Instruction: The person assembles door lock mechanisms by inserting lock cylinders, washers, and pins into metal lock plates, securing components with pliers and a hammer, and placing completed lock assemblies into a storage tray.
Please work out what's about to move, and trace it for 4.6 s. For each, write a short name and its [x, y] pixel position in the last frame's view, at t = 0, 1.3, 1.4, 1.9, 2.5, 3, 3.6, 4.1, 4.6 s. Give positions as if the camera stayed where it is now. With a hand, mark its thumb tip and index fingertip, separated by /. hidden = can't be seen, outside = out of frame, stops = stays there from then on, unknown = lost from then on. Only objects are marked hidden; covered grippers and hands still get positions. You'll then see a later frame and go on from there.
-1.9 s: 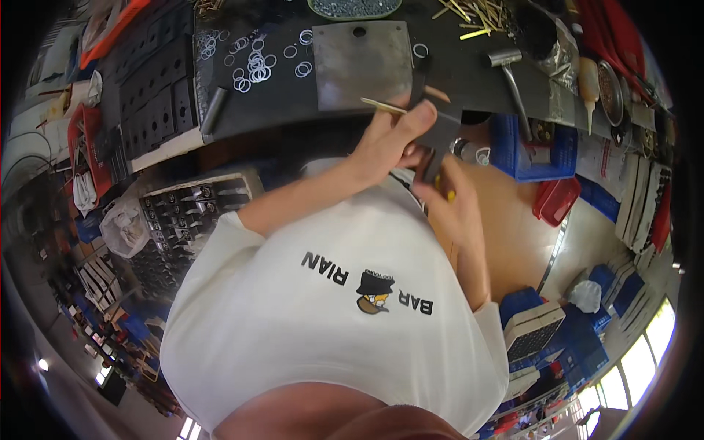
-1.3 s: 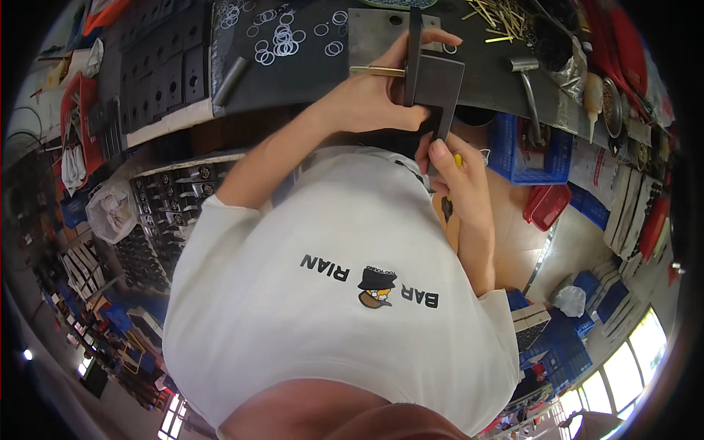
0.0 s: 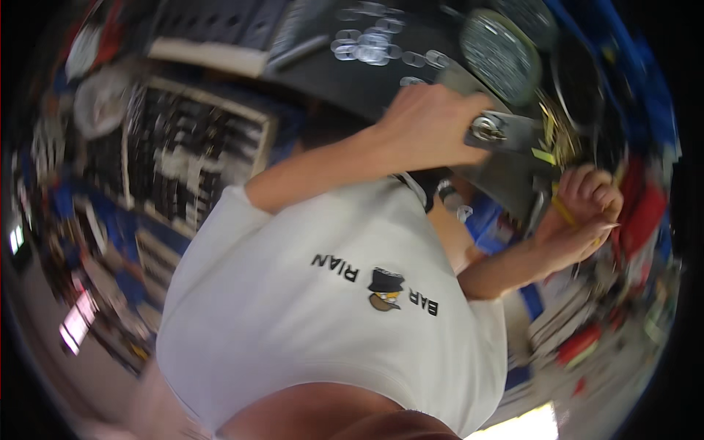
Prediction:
black door handle assembly with brass spindle: [500, 143] [481, 143] [491, 146] [471, 119] [454, 94] [190, 85] [193, 178] [209, 163] hidden
yellow-handled pliers: [553, 201] [528, 161] [547, 200] [489, 179] [472, 182] [538, 178] [532, 159] [530, 153] [535, 151]
left hand: [482, 154]/[480, 118] [485, 166]/[480, 122] [476, 162]/[480, 122] [478, 87]/[496, 142] [443, 54]/[447, 73] [213, 70]/[204, 73] [194, 165]/[206, 170] [215, 152]/[219, 162] [223, 171]/[206, 183]
right hand: [618, 224]/[596, 183] [568, 168]/[534, 121] [600, 255]/[589, 184] [470, 166]/[492, 146] [438, 176]/[462, 165] [554, 151]/[544, 146] [577, 146]/[543, 132] [574, 140]/[542, 124] [575, 140]/[546, 126]

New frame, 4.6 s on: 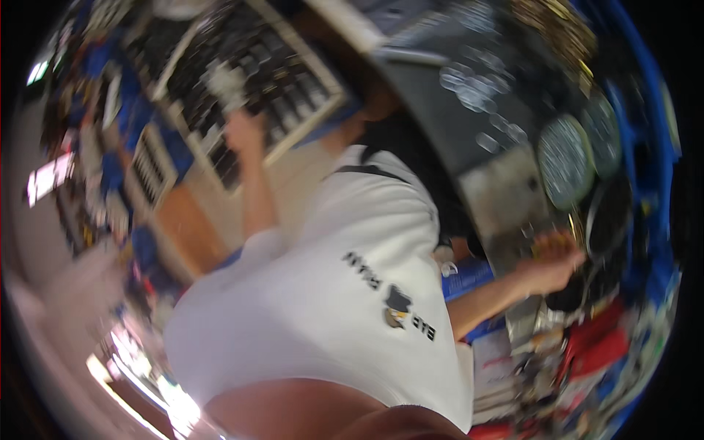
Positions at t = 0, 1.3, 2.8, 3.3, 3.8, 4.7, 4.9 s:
yellow-handled pliers: [547, 246] [575, 287] [591, 181] [578, 202] [560, 226] [514, 232] [515, 234]
small silver washer: hidden hidden hidden hidden [560, 203] [516, 199] [516, 202]
left hand: [263, 117]/[241, 119] [485, 207]/[501, 184] [540, 89]/[544, 84] [519, 176]/[535, 167] [504, 205]/[530, 192] [490, 177]/[529, 176] [543, 160]/[554, 157]
right hand: [583, 254]/[565, 231] [572, 271]/[581, 260] [588, 165]/[591, 163] [597, 128]/[599, 133] [552, 203]/[560, 200] [505, 203]/[520, 194] [552, 195]/[562, 190]

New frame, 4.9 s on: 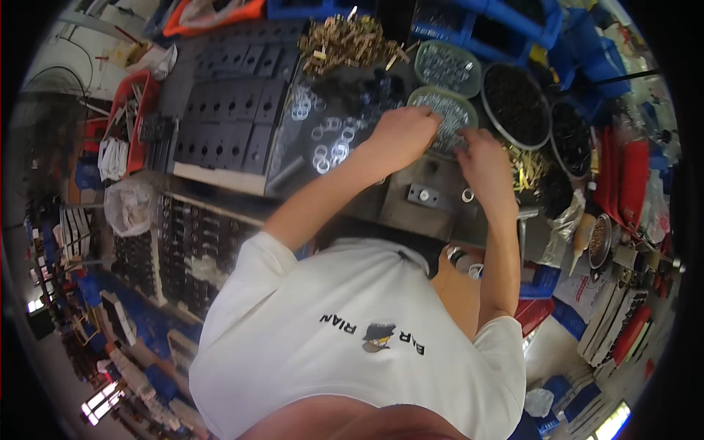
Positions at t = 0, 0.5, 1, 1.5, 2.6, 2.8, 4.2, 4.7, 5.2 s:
yellow-handled pliers: [451, 209] [459, 210] [466, 210] [447, 216] [492, 209] [486, 224] hidden [525, 233] [502, 221]
dark gray lever handle: [437, 201] [437, 201] [439, 196] [425, 199] [422, 209] stops
black rectangular lock plate: hidden hidden hidden hidden hidden hidden [253, 150] [253, 150] [236, 160]
small silver washer: [424, 195] [424, 195] [424, 195] [421, 194] [423, 182] stops
left hand: [426, 139]/[432, 127] [430, 128]/[430, 122] [398, 190]/[398, 181] [411, 200]/[416, 188] unknown
right hand: [456, 152]/[460, 139] [444, 137]/[446, 132] [445, 202]/[446, 196] [431, 201]/[432, 193] [503, 200]/[482, 194] [510, 202]/[488, 194] [518, 155]/[518, 150] [521, 209]/[512, 204] [534, 221]/[505, 213]

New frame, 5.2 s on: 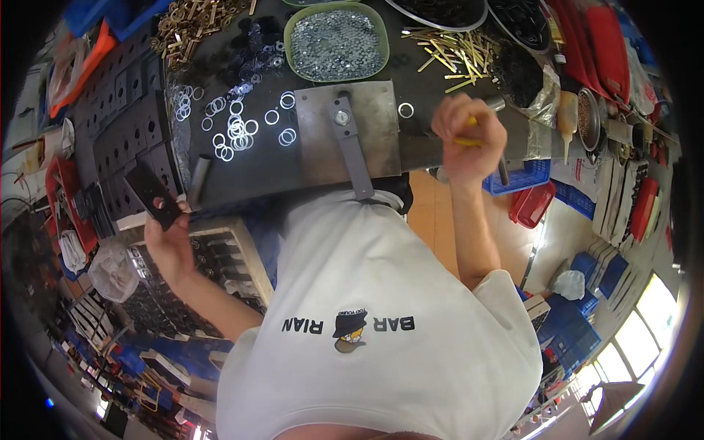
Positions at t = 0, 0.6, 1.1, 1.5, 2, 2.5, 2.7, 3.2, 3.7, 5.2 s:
yellow-handled pliers: [460, 134] [367, 194] [424, 316] [387, 101] [410, 83] [430, 124] [396, 124] [513, 89] [499, 75] [451, 124]
dark gray lever handle: [352, 151] [352, 151] [352, 151] [352, 151] [359, 181] [358, 186] [359, 188] [357, 188] [360, 188] [353, 175]
black rectangular lock plate: [153, 195] [350, 124] [405, 204] [348, 117] [348, 113] [355, 114] [356, 116] [351, 116] [353, 114] [347, 116]
left hand: [154, 213]/[157, 188] [356, 163]/[321, 78] [376, 231]/[411, 185] [356, 131]/[328, 80] [360, 139]/[327, 79] [369, 145]/[343, 85] [369, 146]/[345, 84] [369, 146]/[345, 84] [368, 145]/[342, 83] [327, 129]/[308, 89]
right hand: [503, 122]/[460, 122] [378, 312]/[365, 285] [412, 349]/[429, 311] [354, 97]/[356, 90] [376, 70]/[385, 71] [497, 94]/[464, 76] [468, 87]/[435, 93] [479, 58]/[469, 62] [484, 67]/[491, 67] [435, 115]/[440, 109]

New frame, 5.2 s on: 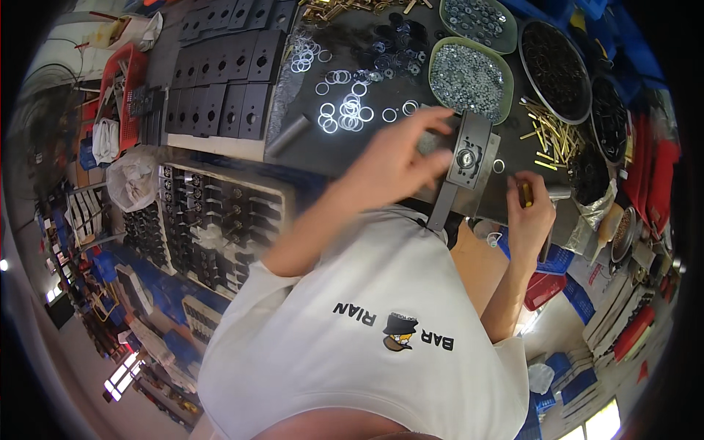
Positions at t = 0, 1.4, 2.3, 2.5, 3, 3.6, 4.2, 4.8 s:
yellow-handled pliers: [526, 194] [501, 99] [502, 172] [508, 171] [517, 194] [499, 185] [484, 185] [495, 189]
brass lock cylinder piece: hidden hidden hidden hidden hidden [423, 112] [445, 146] [478, 156]
left hand: [441, 152]/[437, 109] [464, 67]/[453, 93] [471, 124]/[476, 114] [473, 127]/[477, 111] outside [422, 115]/[425, 94] [447, 155]/[443, 136] [469, 164]/[480, 147]
right hand: [518, 180]/[522, 177] [472, 85]/[483, 77] [475, 155]/[482, 116] [483, 155]/[488, 122] [501, 161]/[492, 153] [475, 159]/[480, 150] [470, 160]/[474, 159] [472, 166]/[476, 149]

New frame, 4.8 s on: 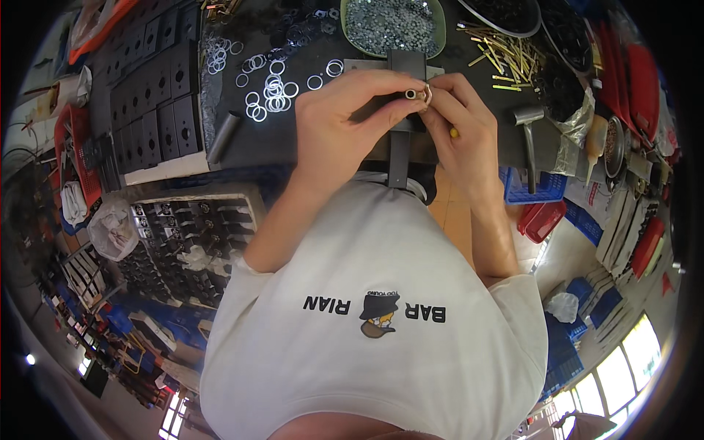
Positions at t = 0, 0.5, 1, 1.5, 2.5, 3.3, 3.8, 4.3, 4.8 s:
yellow-handled pliers: [450, 126] [453, 124] [449, 123] hidden hidden [471, 136] [520, 143] [593, 204] [601, 209]
black rectangular lock plate: [406, 77] [407, 93] [406, 90] [408, 90] [412, 92] [413, 106] stops
steel hammer: [529, 140] [529, 140] [529, 140] [529, 140] [529, 140] [529, 140] [519, 132] [552, 174] [547, 152]
cylindrical steel punch: [223, 137] [223, 137] [223, 137] [223, 137] [223, 137] [223, 137] [228, 139] [426, 78] [425, 91]
left hand: [408, 106]/[414, 83] [398, 121]/[384, 47] [415, 115]/[393, 46] [412, 112]/[393, 46] [414, 115]/[399, 48] [353, 109]/[330, 54] [235, 140]/[224, 120] [416, 93]/[428, 52] [411, 108]/[418, 76]
right hand: [418, 109]/[415, 88] [424, 109]/[427, 94] [424, 113]/[424, 96] [536, 22]/[496, 59] [572, 8]/[535, 48] [453, 120]/[456, 123] [518, 145]/[530, 112] [578, 152]/[572, 91] [547, 67]/[543, 20]

